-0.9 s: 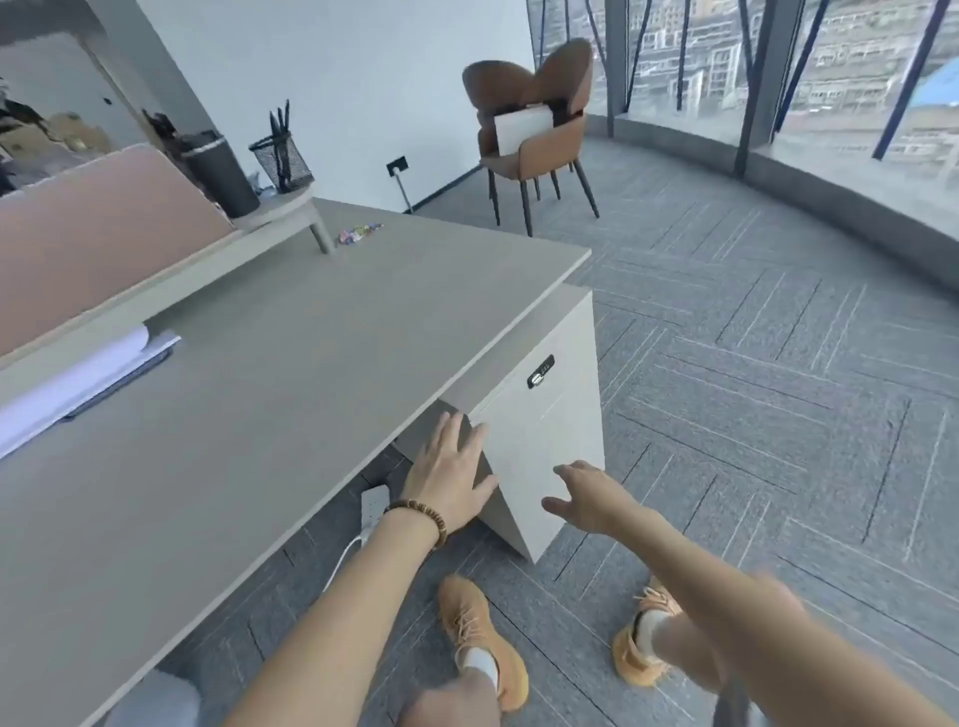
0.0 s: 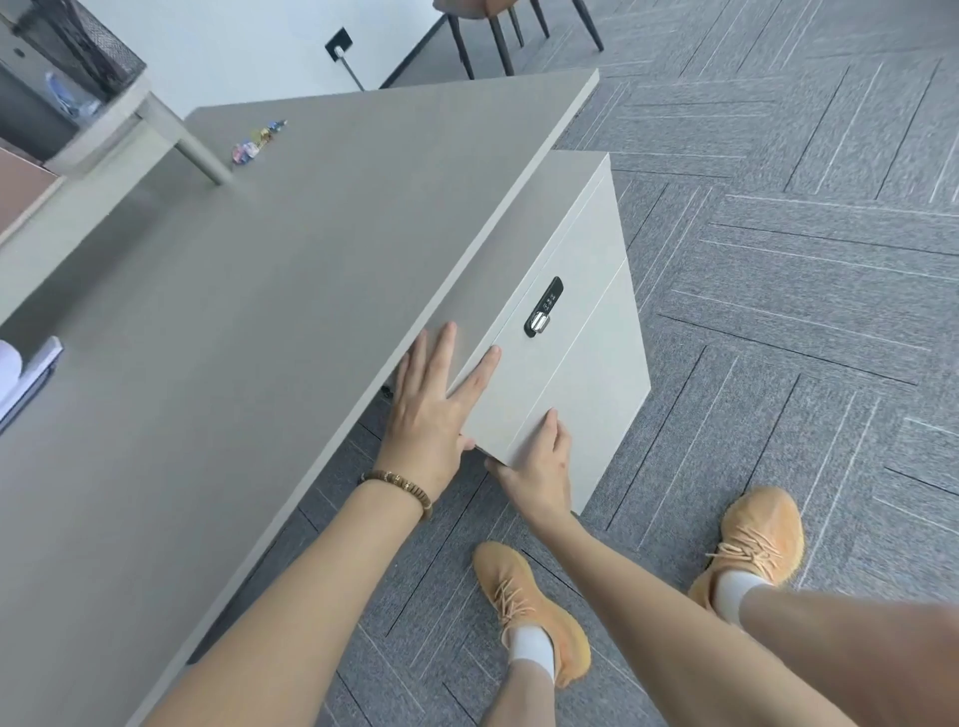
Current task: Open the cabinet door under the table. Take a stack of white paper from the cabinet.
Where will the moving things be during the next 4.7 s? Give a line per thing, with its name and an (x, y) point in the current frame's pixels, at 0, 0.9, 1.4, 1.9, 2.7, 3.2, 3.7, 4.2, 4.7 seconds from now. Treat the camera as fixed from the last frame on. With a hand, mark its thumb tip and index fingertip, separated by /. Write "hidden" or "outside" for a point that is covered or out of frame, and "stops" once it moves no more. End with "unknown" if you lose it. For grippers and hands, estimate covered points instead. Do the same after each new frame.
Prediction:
light grey cabinet door: (587, 390) (648, 377) (721, 386) (725, 354) (724, 336) stops
left hand: (463, 441)/(488, 347) (464, 441)/(490, 345) (492, 441)/(497, 339) (491, 437)/(496, 340) (546, 402)/(536, 372) (591, 453)/(566, 432) (573, 442)/(538, 446) (562, 438)/(533, 458) (582, 440)/(559, 463)
right hand: (483, 464)/(553, 411) (664, 512)/(667, 417) (861, 427)/(837, 417) (826, 383)/(864, 311) (737, 362)/(762, 301) (638, 423)/(647, 394) (611, 434)/(618, 410) (596, 426)/(603, 397) (612, 428)/(617, 411)

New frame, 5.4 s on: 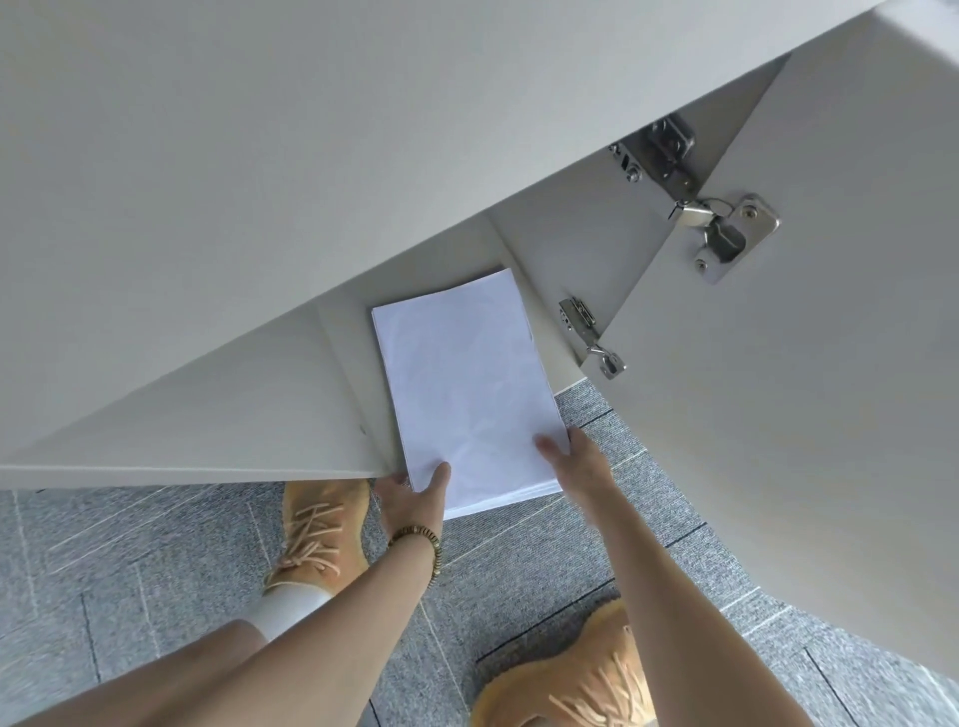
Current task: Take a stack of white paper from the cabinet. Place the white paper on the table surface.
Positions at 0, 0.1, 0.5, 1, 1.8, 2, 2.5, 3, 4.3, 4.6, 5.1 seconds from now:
stack of white paper: (466, 391) (471, 399) (474, 431) outside hidden hidden hidden hidden hidden hidden hidden
left hand: (447, 465)/(415, 478) (444, 457)/(424, 475) (446, 486)/(420, 489) outside unknown
right hand: (539, 438)/(549, 445) (534, 456)/(541, 452) (537, 478)/(537, 457) unknown

